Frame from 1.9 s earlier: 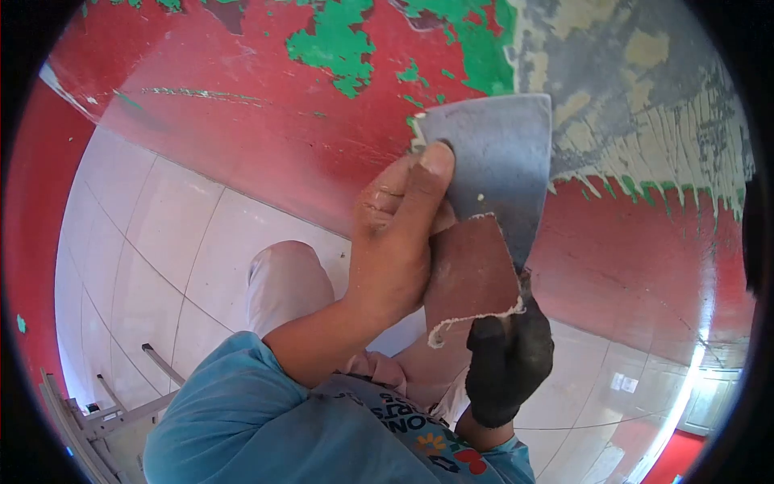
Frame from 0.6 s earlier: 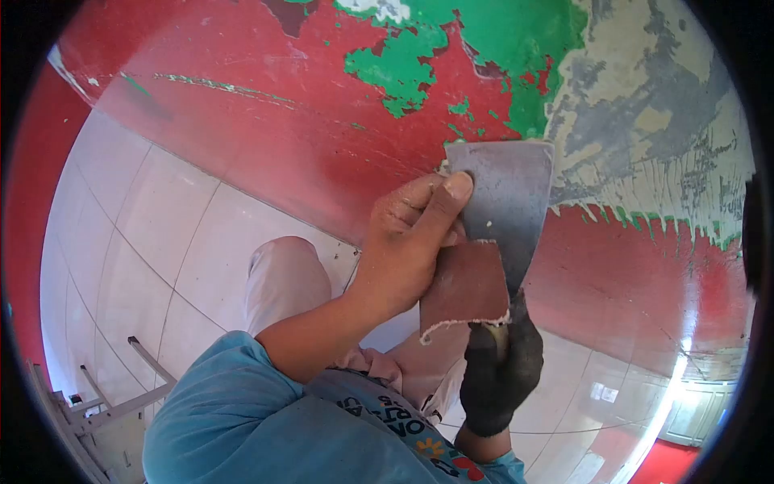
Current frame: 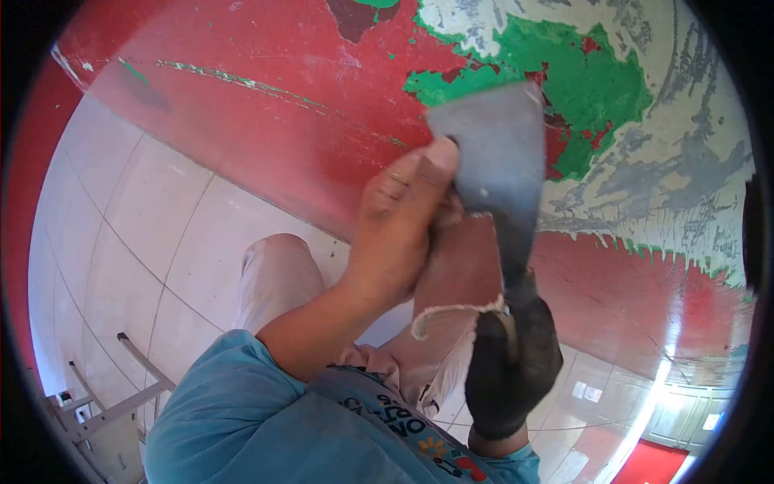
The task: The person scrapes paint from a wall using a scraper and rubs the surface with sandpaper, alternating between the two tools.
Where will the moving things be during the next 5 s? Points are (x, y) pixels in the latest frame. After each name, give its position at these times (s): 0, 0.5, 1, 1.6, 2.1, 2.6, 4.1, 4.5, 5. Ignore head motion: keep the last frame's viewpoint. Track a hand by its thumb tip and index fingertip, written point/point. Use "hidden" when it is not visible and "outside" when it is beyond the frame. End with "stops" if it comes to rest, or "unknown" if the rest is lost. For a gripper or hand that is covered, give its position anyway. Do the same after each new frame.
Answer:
metal paint scraper: (502, 181) (519, 199) (514, 201) (523, 196) (472, 155) (471, 157) (503, 183) (486, 137) (491, 172)
brown sandpaper piece: (460, 266) (474, 283) (473, 282) (478, 285) (443, 249) (436, 247) (441, 274) (436, 241) (432, 265)
left hand: (446, 145)/(473, 185) (450, 149)/(479, 187) (454, 162)/(477, 204) (456, 156)/(485, 197) (399, 120)/(439, 173) (392, 118)/(422, 172) (426, 145)/(440, 200) (407, 105)/(427, 177) (412, 120)/(421, 191)
right hand: (482, 312)/(502, 279) (495, 317)/(514, 290) (506, 335)/(529, 296) (516, 326)/(533, 295) (472, 297)/(490, 263) (464, 300)/(482, 272) (445, 310)/(499, 254) (439, 294)/(486, 235) (439, 294)/(474, 252)

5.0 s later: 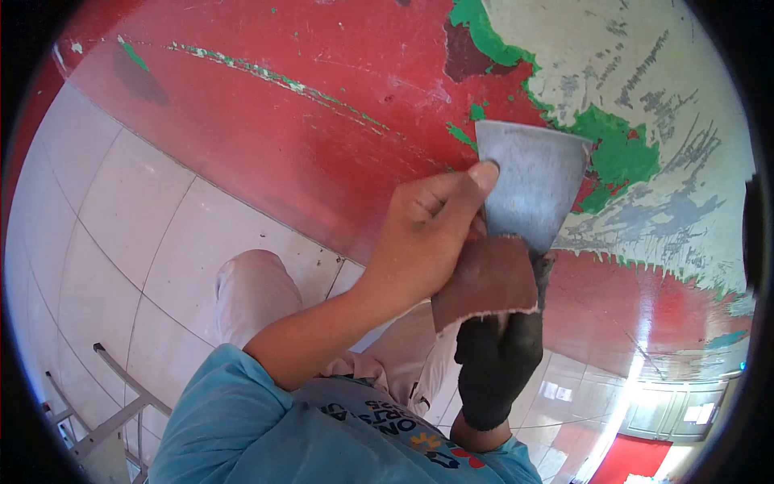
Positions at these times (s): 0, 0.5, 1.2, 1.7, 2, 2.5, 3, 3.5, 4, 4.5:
metal paint scraper: (528, 202) (525, 193) (531, 201) (524, 203) (517, 197) (527, 212) (514, 209) (498, 178) (487, 165) (475, 147)
brown sandpaper piece: (489, 280) (491, 277) (493, 277) (494, 277) (492, 273) (499, 289) (485, 286) (478, 263) (474, 253) (461, 236)
left hand: (479, 155)/(475, 215) (477, 154)/(481, 220) (488, 174)/(487, 235) (480, 171)/(483, 227) (475, 172)/(481, 225) (484, 181)/(488, 236) (471, 173)/(479, 230) (440, 146)/(461, 203) (430, 136)/(460, 197) (427, 136)/(450, 190)
right hand: (474, 302)/(500, 266) (466, 308)/(495, 262) (486, 317)/(527, 266) (502, 301)/(509, 287) (482, 312)/(510, 258) (505, 305)/(510, 285) (478, 301)/(505, 254) (473, 290)/(493, 246) (467, 294)/(485, 250) (457, 285)/(473, 267)

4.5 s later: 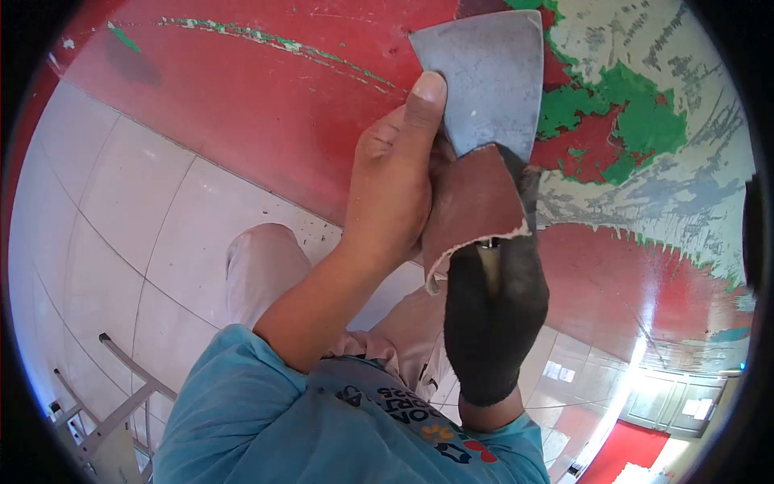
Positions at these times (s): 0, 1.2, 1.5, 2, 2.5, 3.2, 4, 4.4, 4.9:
metal paint scraper: (490, 106) (538, 228) (540, 225) (549, 231) (566, 214) (579, 194) (565, 180) (562, 184) (571, 210)
brown sandpaper piece: (475, 203) (504, 283) (516, 285) (522, 296) (528, 291) (541, 288) (531, 284) (516, 280) (519, 290)
left hand: (436, 93)/(463, 153) (517, 212)/(504, 242) (525, 209)/(517, 237) (528, 211)/(527, 233) (528, 189)/(541, 215) (533, 174)/(555, 203) (521, 169)/(547, 199) (498, 165)/(528, 200) (521, 179)/(540, 201)
right hand: (470, 258)/(487, 239) (493, 298)/(529, 264) (500, 289)/(534, 255) (511, 299)/(548, 266) (544, 319)/(573, 275) (583, 311)/(596, 259) (576, 311)/(594, 253) (561, 310)/(574, 261) (543, 314)/(576, 268)

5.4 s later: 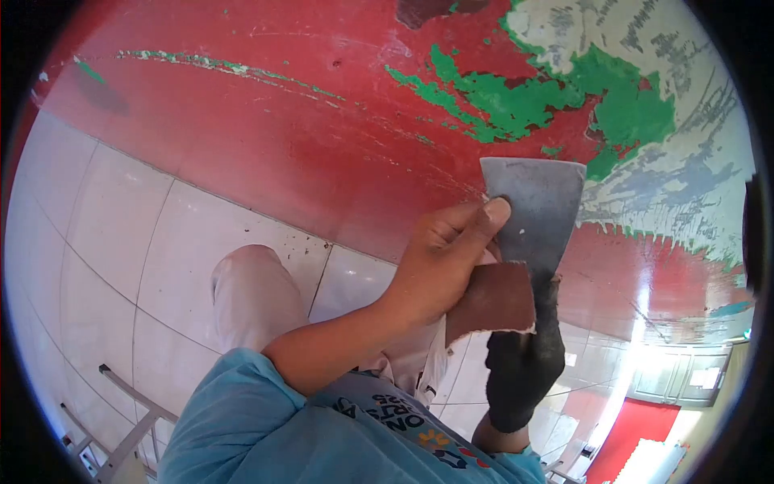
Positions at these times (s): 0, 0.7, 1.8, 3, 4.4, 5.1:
metal paint scraper: (536, 227) (516, 235) (498, 247) (522, 246) (517, 237) (506, 243)
brown sandpaper piece: (493, 300) (490, 300) (469, 307) (490, 313) (500, 304) (478, 309)
left hand: (491, 202)/(498, 238) (493, 212)/(494, 234) (476, 239)/(464, 263) (490, 236)/(502, 251) (491, 227)/(502, 244) (483, 233)/(477, 256)
right hand: (508, 320)/(538, 277) (473, 304)/(498, 270) (444, 314)/(450, 288) (491, 312)/(522, 283) (502, 298)/(528, 260) (484, 304)/(480, 288)

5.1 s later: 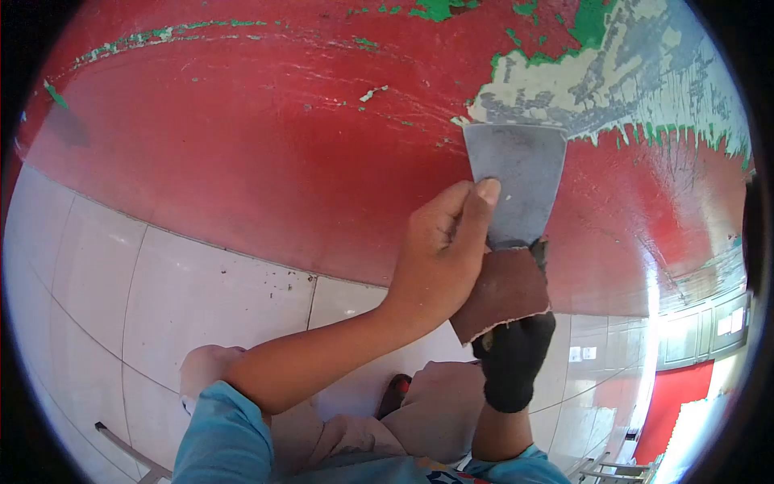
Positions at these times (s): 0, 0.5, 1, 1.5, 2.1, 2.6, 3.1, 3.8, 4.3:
metal paint scraper: (518, 197) (491, 142) (503, 189) (524, 180) (533, 175) (530, 163) (541, 143) (553, 133) (566, 142)
brown sandpaper piece: (504, 292) (490, 246) (499, 275) (495, 278) (509, 283) (517, 272) (524, 256) (530, 244) (546, 257)
left hand: (486, 180)/(484, 221) (454, 132)/(451, 189) (484, 176)/(467, 219) (498, 165)/(477, 208) (522, 166)/(494, 208) (525, 146)/(491, 193) (535, 130)/(489, 176) (548, 121)/(519, 146) (566, 112)/(534, 148)
right hand: (508, 290)/(497, 273) (475, 266)/(467, 255) (477, 286)/(471, 277) (495, 282)/(478, 275) (491, 289)/(474, 282) (476, 290)/(469, 280) (487, 271)/(470, 260) (503, 258)/(492, 247) (513, 272)/(502, 287)

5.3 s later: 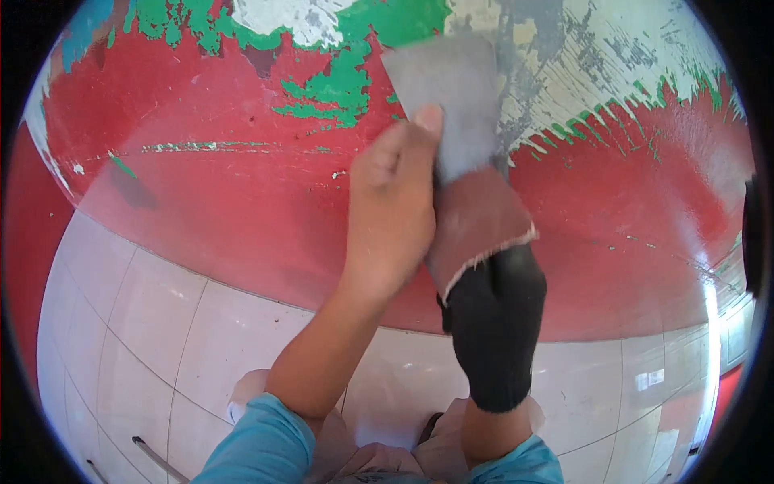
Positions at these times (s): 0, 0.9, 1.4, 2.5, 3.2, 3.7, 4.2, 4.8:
metal paint scraper: (460, 127) (464, 118) (428, 202) (406, 240) (343, 210) (252, 217) (419, 251) (394, 293)
brown sandpaper piece: (478, 225) (490, 232) (439, 283) (437, 292) (356, 263) (345, 296) (357, 273) (328, 289)
left hand: (425, 113)/(440, 168) (433, 105)/(459, 151) (397, 206)/(416, 242) (388, 246)/(417, 263) (316, 214)/(340, 219) (279, 236)/(316, 218) (353, 211)/(360, 221) (336, 224)/(343, 233)
right hand: (462, 267)/(461, 261) (473, 250)/(462, 260) (440, 301)/(437, 307) (451, 306)/(443, 270) (408, 288)/(391, 235) (310, 266)/(297, 240) (460, 288)/(448, 250) (353, 349)/(329, 292)

